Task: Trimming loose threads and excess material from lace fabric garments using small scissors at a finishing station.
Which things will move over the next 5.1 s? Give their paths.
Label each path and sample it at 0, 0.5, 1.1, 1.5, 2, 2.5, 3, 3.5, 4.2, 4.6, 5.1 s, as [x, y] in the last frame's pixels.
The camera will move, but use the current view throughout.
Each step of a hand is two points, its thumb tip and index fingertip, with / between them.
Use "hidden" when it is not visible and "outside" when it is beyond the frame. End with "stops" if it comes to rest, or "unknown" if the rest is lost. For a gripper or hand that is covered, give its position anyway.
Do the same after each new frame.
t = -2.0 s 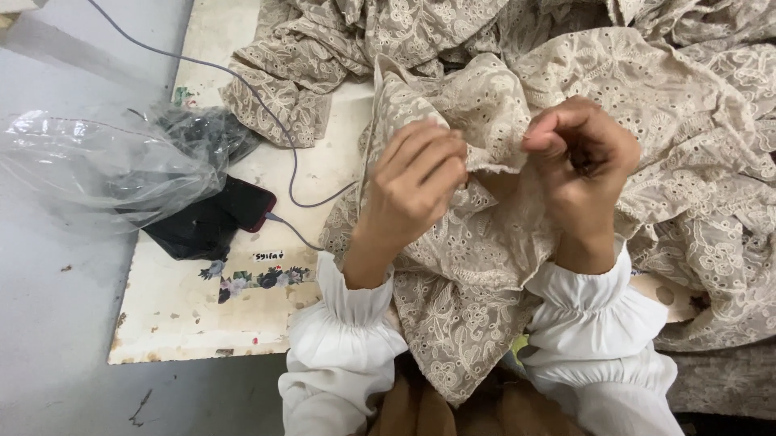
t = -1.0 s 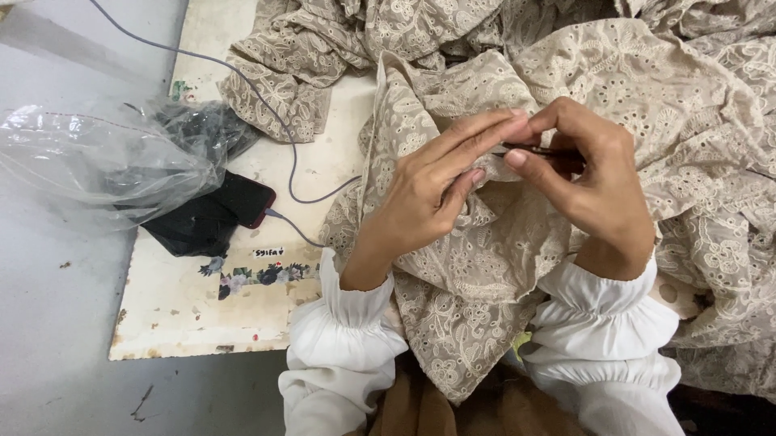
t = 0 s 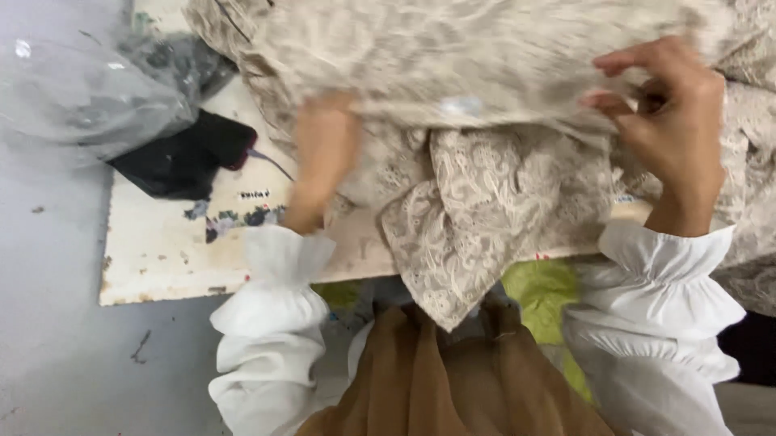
beige embroidered lace garment: [467, 115] [469, 125] [458, 151] [452, 194] [434, 175] [420, 179] [427, 150] [411, 160] [401, 136] [407, 147] [429, 155]
small dark thread snips: [652, 99] [646, 142] [480, 195] [434, 190] [441, 167] [628, 108] [659, 71] [566, 181] [666, 34] outside [640, 89]
left hand: [342, 115]/[339, 102] [549, 173]/[558, 138] [303, 162]/[297, 184] [257, 168]/[272, 177] outside [64, 132]/[80, 144] [65, 223]/[94, 194] [486, 162]/[475, 146] [170, 232]/[156, 229] [443, 292]/[498, 269] [528, 80]/[527, 91]
right hand: [583, 86]/[602, 58] [627, 124]/[596, 113] [416, 197]/[432, 168] [370, 216]/[370, 213] [416, 197]/[422, 175] [570, 135]/[567, 137] [665, 46]/[643, 37] [559, 128]/[554, 128] [674, 3]/outside outside [574, 85]/[553, 106]

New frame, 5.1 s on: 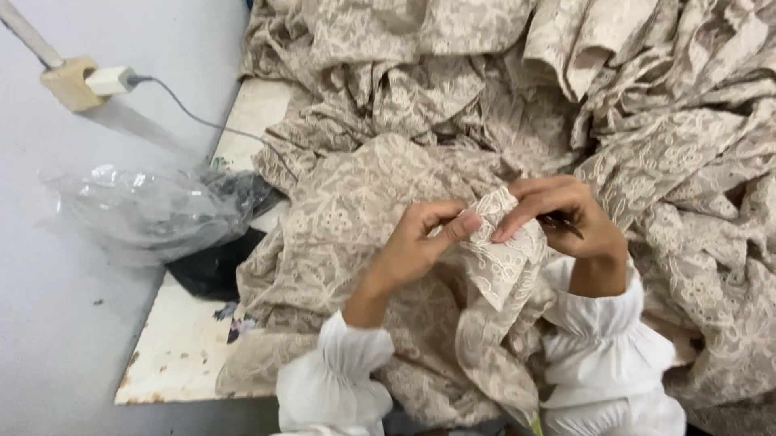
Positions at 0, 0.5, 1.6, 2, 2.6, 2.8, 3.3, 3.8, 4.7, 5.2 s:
beige embroidered lace garment: [412, 266] [405, 252] [399, 251] [399, 249] [422, 253] [444, 255] [429, 181] [417, 194] [412, 212] [410, 218]
small dark thread snips: [563, 224] [585, 166] [525, 183] [515, 187] [644, 155] outside [628, 143] [642, 160] [655, 146] [621, 156]
left hand: [478, 217]/[481, 223] [469, 207]/[472, 199] [466, 197]/[473, 191] [469, 195]/[475, 187] [473, 224]/[462, 233] [488, 259]/[487, 250] [361, 140]/[360, 129] [473, 181]/[462, 170] [442, 182]/[428, 191] [400, 167]/[403, 177]
right hand: [518, 220]/[503, 234] [540, 160]/[524, 157] [502, 189]/[500, 174] [493, 184]/[493, 175] [604, 138]/[610, 148] [751, 138]/[759, 124] [616, 130]/[603, 123] [626, 121]/[628, 137] [610, 130]/[604, 135] [625, 123]/[620, 98]

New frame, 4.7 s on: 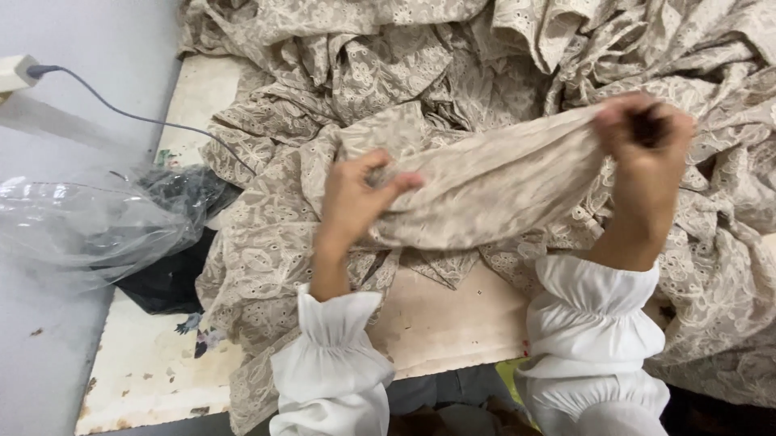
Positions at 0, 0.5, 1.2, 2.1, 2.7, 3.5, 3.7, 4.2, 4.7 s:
beige embroidered lace garment: [388, 212] [386, 218] [395, 225] [396, 234] [429, 211] [413, 221] [412, 230] [426, 227] [445, 190]
small dark thread snips: [646, 127] [610, 140] [563, 157] [438, 189] [764, 157] [484, 181] [533, 170] [692, 159] [761, 125]
left hand: [419, 177]/[404, 186] [370, 164]/[375, 174] [395, 197]/[389, 191] [350, 164]/[359, 173] [315, 97]/[309, 93] [432, 209]/[412, 196] [439, 214]/[415, 203] [447, 213]/[441, 202] [288, 123]/[288, 123]
right hand: [597, 110]/[591, 116] [609, 100]/[605, 73] [526, 156]/[515, 153] [411, 183]/[402, 165] [746, 106]/[718, 125] [445, 202]/[431, 184] [478, 170]/[479, 174] [651, 129]/[638, 141] [741, 90]/[735, 98]

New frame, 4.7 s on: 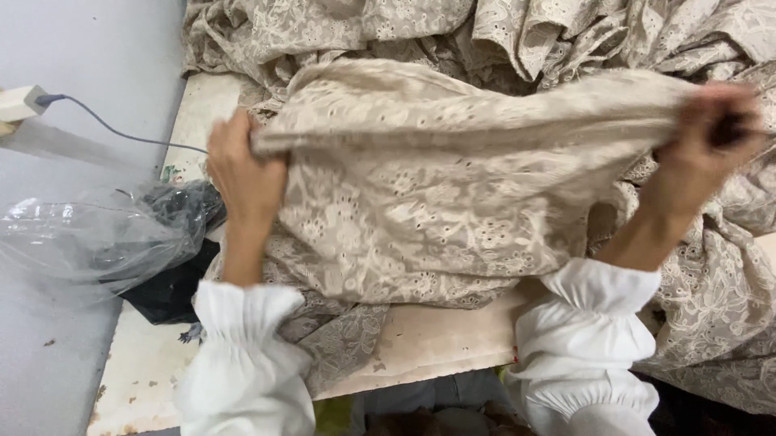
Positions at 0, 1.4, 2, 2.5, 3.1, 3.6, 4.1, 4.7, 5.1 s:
beige embroidered lace garment: [424, 200] [353, 237] [353, 245] [359, 247] [367, 242] [370, 240] [374, 244] stops
small dark thread snips: [731, 128] [438, 201] [555, 130] [529, 162] [584, 125] [473, 171] [598, 114] [456, 192] [474, 194]
left hand: [274, 140]/[273, 140] [392, 209]/[380, 207] [361, 190]/[367, 207] [384, 198]/[383, 199] [352, 194]/[347, 186] [336, 175]/[348, 175] [361, 218]/[363, 206] [400, 201]/[401, 194] [415, 212]/[412, 202]
right hand: [709, 95]/[706, 102] [404, 192]/[399, 175] [519, 114]/[525, 129] [489, 153]/[497, 158] [533, 102]/[540, 97] [430, 168]/[430, 173] [575, 86]/[563, 91] [411, 200]/[408, 179] [419, 195]/[424, 193]

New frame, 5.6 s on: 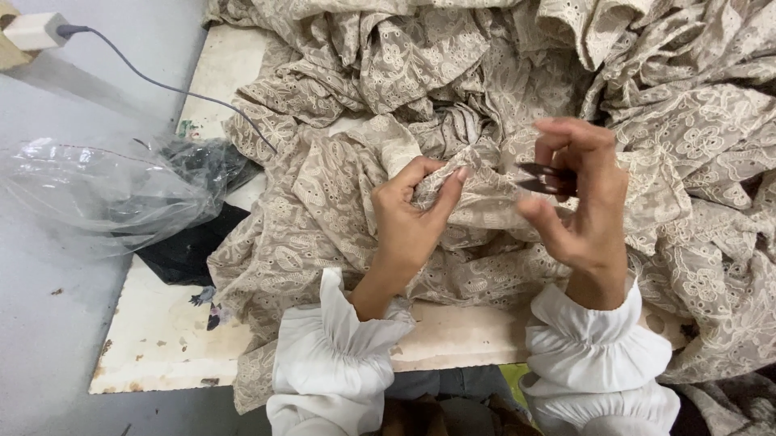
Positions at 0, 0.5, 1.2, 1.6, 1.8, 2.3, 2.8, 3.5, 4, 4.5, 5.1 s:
small dark thread snips: [546, 179] [487, 166] [514, 200] [589, 191] [540, 213] [545, 186] [510, 178] [497, 174] [540, 187] [526, 193] [489, 173]
left hand: [462, 174]/[460, 182] [460, 176]/[459, 177] [453, 174]/[454, 177] [446, 196]/[452, 203] [452, 202]/[456, 209] [463, 203]/[460, 214] [453, 201]/[451, 210] [447, 190]/[447, 204] [444, 177]/[452, 170] [478, 190]/[480, 184] [464, 181]/[465, 176]
right hand: [514, 196]/[538, 130] [478, 169]/[488, 154] [466, 167]/[475, 167] [529, 175]/[525, 183] [488, 189]/[488, 185] [528, 186]/[522, 169] [501, 184]/[514, 170] [483, 179]/[493, 165] [489, 184]/[513, 156] [490, 167]/[486, 166] [484, 173]/[491, 162]

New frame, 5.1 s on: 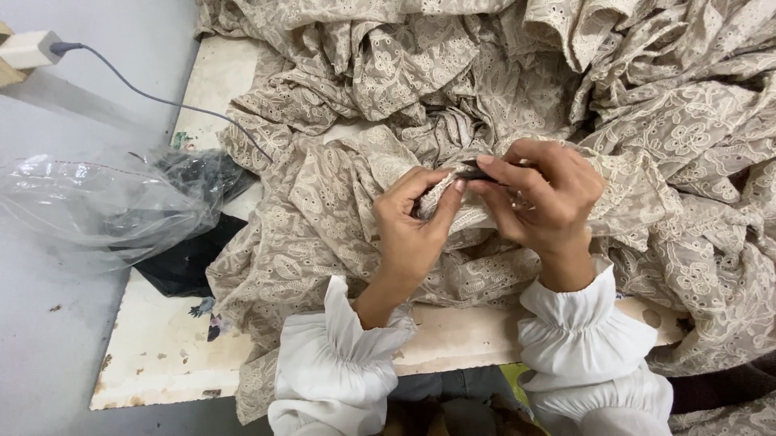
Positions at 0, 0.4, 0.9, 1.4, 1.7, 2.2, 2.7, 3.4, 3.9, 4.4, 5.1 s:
beige embroidered lace garment: [418, 230] [419, 233] [478, 233] [456, 191] [425, 221] [435, 219] [424, 232] [423, 220] [428, 238] [452, 245] [436, 239]
small dark thread snips: [485, 173] [540, 185] outside [661, 111] [662, 103] [733, 104] [555, 147] [695, 114] [515, 175] [559, 156] [620, 130]
left hand: [460, 182]/[462, 177] [467, 194]/[464, 191] [468, 263]/[478, 237] [357, 140]/[292, 145] [385, 212]/[392, 205] [456, 153]/[457, 143] [469, 172]/[470, 164] [372, 143]/[358, 143] [435, 159]/[410, 157] [458, 238]/[479, 215] [467, 309]/[466, 311]
right hand: [479, 173]/[487, 162] [494, 166]/[500, 165] outside [658, 87]/[662, 79] [637, 93]/[650, 77] [683, 72]/[692, 78] [532, 151]/[518, 142] [664, 68]/[664, 79] [480, 148]/[481, 146] unknown

